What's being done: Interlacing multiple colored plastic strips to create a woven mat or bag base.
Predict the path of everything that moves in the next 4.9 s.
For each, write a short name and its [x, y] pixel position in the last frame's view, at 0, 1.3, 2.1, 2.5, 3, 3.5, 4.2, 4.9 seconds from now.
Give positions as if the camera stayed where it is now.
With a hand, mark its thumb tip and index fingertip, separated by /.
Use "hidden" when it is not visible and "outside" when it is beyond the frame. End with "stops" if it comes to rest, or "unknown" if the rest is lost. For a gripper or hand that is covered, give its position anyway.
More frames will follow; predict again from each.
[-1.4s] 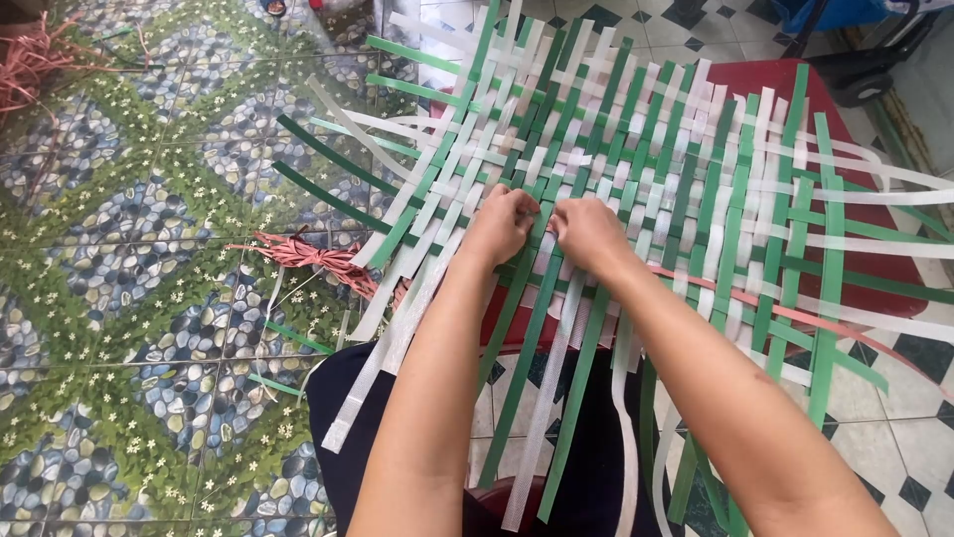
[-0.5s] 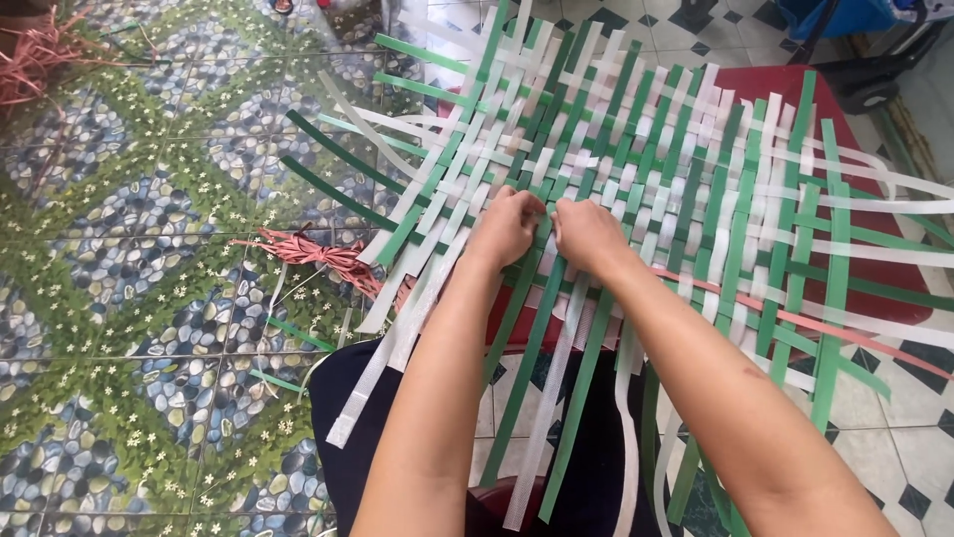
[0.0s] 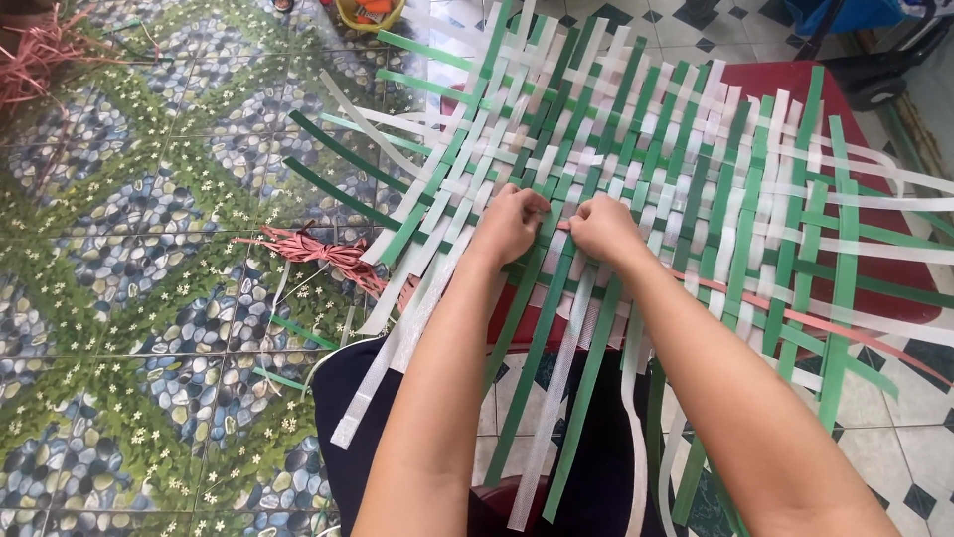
pink plastic strip: [727, 291] [747, 295] [755, 297] [742, 293] [750, 294] [743, 293] [734, 290] [731, 287]
left hand: [536, 216]/[547, 209] [540, 220]/[530, 207] [541, 213]/[537, 219] [532, 202]/[522, 201] [543, 208]/[530, 216] [515, 197]/[517, 212] [523, 199]/[526, 214] [498, 187]/[511, 206]

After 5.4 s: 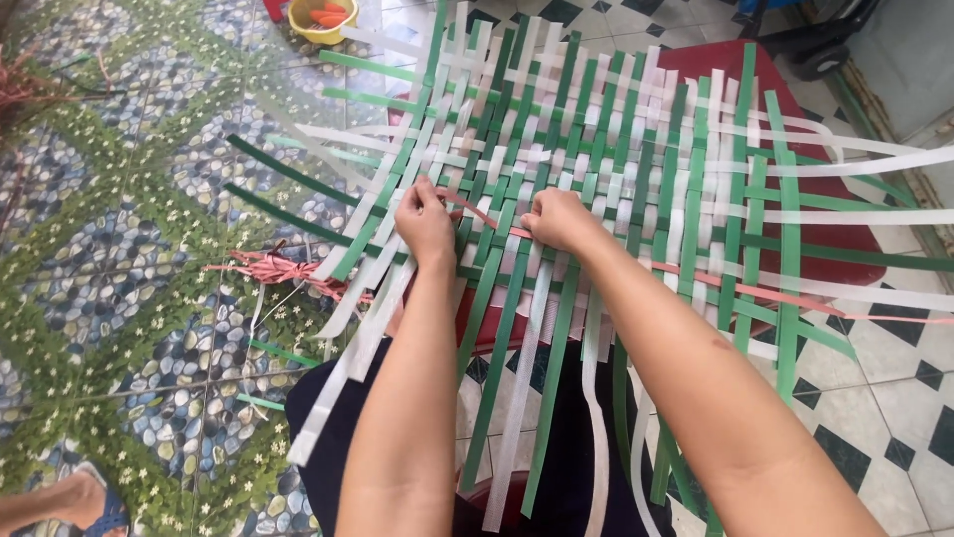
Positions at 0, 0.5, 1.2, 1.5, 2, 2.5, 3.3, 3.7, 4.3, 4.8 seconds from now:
pink plastic strip: [674, 270] [650, 266] [665, 268] [663, 270] [665, 270] [661, 269] [635, 261] [557, 245] [664, 269] [664, 268]
left hand: [422, 181]/[441, 191] [477, 168]/[489, 193] [492, 231]/[471, 219] [489, 229]/[472, 225] [483, 230]/[471, 228] [477, 234]/[470, 231] [473, 230]/[466, 216] [471, 234]/[464, 219] [469, 217]/[458, 208] [455, 204]/[455, 207]
right hand: [521, 220]/[533, 228] [480, 191]/[489, 212] [498, 210]/[506, 233] [503, 223]/[503, 236] [495, 218]/[501, 228] [490, 220]/[497, 223] [482, 212]/[491, 219] [490, 215]/[498, 224] [496, 203]/[498, 218] [488, 210]/[490, 220]

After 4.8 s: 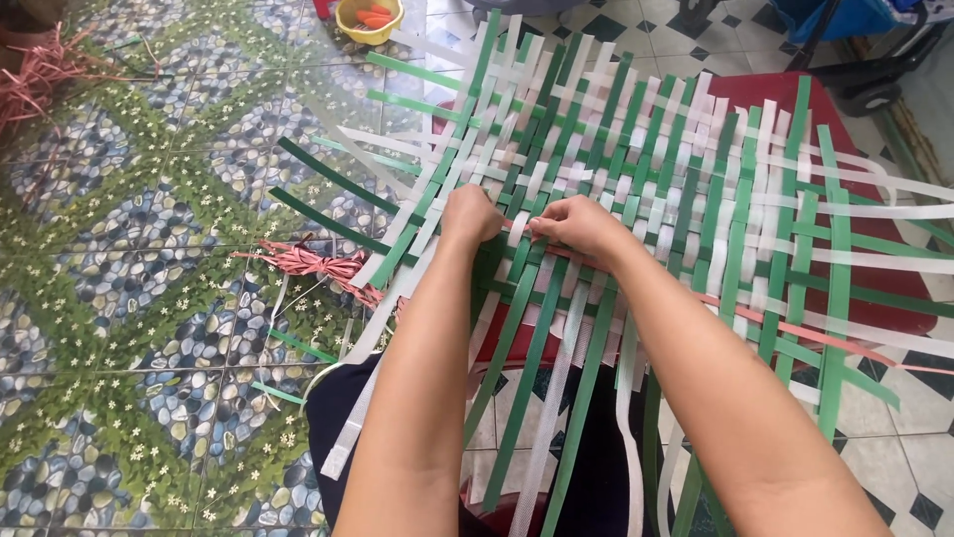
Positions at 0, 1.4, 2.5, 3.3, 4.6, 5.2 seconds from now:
pink plastic strip: [707, 300] [671, 288] [666, 286] [612, 270] [599, 270] [671, 291]
left hand: [493, 215]/[492, 218] [475, 214]/[472, 223] [484, 201]/[485, 224] [494, 220]/[492, 231] [435, 201]/[453, 213] [491, 190]/[498, 216]
right hand: [529, 225]/[529, 235] [534, 226]/[544, 232] [497, 218]/[494, 217] [574, 275]/[627, 227] [567, 269]/[623, 228] [493, 203]/[492, 220]

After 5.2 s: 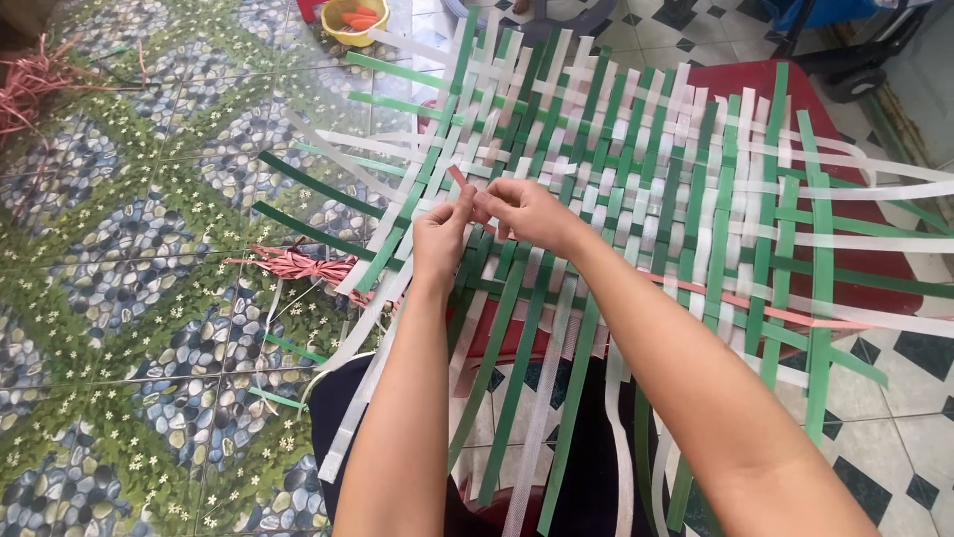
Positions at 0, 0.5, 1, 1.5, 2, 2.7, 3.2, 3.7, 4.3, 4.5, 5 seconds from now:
pink plastic strip: [656, 279] [629, 272] [634, 273] [621, 267] [633, 270] [611, 265] [609, 264] [615, 267] [614, 264] stops
left hand: [476, 184]/[484, 209] [448, 223]/[451, 217] [457, 223]/[449, 221] [472, 214]/[448, 207] [455, 225]/[433, 209] [446, 223]/[437, 204] [442, 217]/[437, 217] [414, 197]/[416, 203] [406, 192]/[407, 194] [402, 192]/[402, 194] [419, 194]/[428, 207]
right hand: [478, 197]/[477, 214] [470, 187]/[478, 202] [484, 210]/[488, 226] [481, 206]/[481, 221] [475, 201]/[480, 218] [463, 205]/[470, 219] [468, 206]/[474, 213] [472, 211]/[476, 215] [464, 226]/[481, 218] [467, 223]/[481, 220] [468, 199]/[486, 208]

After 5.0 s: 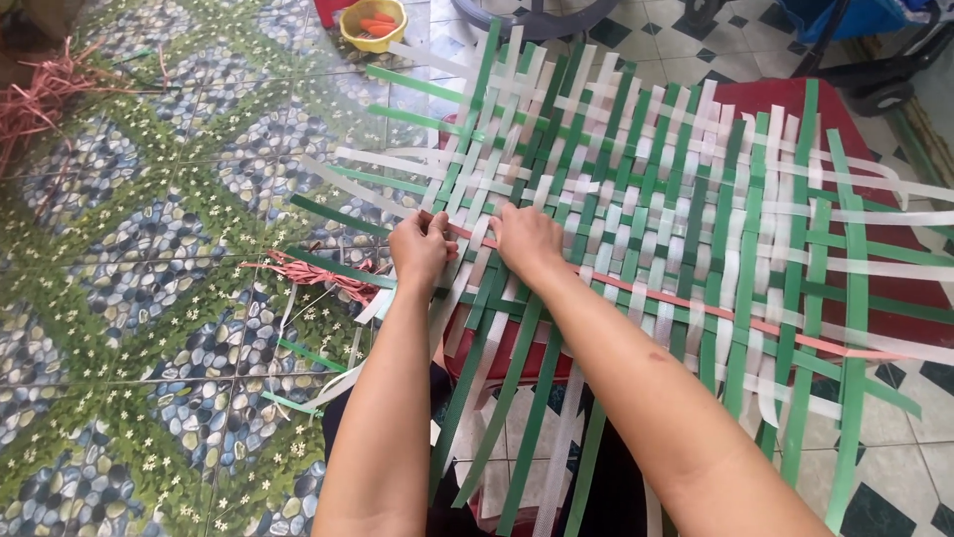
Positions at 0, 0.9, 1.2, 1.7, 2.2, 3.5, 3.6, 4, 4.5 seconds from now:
pink plastic strip: [634, 288] [626, 287] [654, 296] [575, 269] [575, 268] [570, 272] [573, 274] [714, 316] [727, 314]
green and white woven mat: [626, 200] [626, 200] [626, 200] [629, 205] [627, 208] [623, 213] [622, 212] [622, 218] [616, 233]
left hand: [441, 214]/[449, 228] [437, 189]/[455, 215] [437, 220]/[453, 218] [458, 217]/[465, 233] [448, 212]/[449, 238] [436, 206]/[437, 228] [451, 223]/[431, 230] [450, 241]/[445, 244] [452, 268]/[445, 270]
right hand: [490, 220]/[508, 228] [457, 216]/[455, 226] [492, 202]/[478, 202] [567, 227]/[576, 195] [570, 231]/[573, 197] [569, 240]/[564, 204] [567, 242]/[563, 205] [566, 250]/[564, 209] [566, 267]/[566, 219]

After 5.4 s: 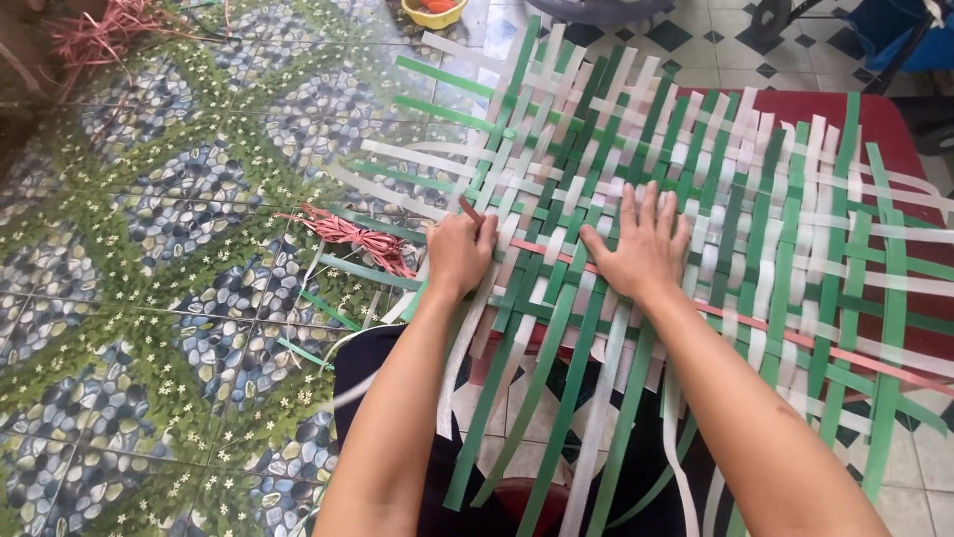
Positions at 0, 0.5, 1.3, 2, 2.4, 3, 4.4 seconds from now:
pink plastic strip: [701, 307] [599, 268] [689, 305] [676, 300] [666, 297] [659, 296] [649, 294]
left hand: [496, 217]/[491, 241] [482, 211]/[479, 244] [484, 209]/[480, 225] [464, 244]/[456, 238] [467, 257]/[453, 244] [464, 250]/[448, 241] [463, 260]/[455, 256]
right hand: [582, 231]/[625, 193] [588, 230]/[620, 194] [526, 187]/[528, 170] [494, 222]/[501, 237] [493, 225]/[497, 241] [475, 248]/[483, 250] [467, 240]/[480, 233]

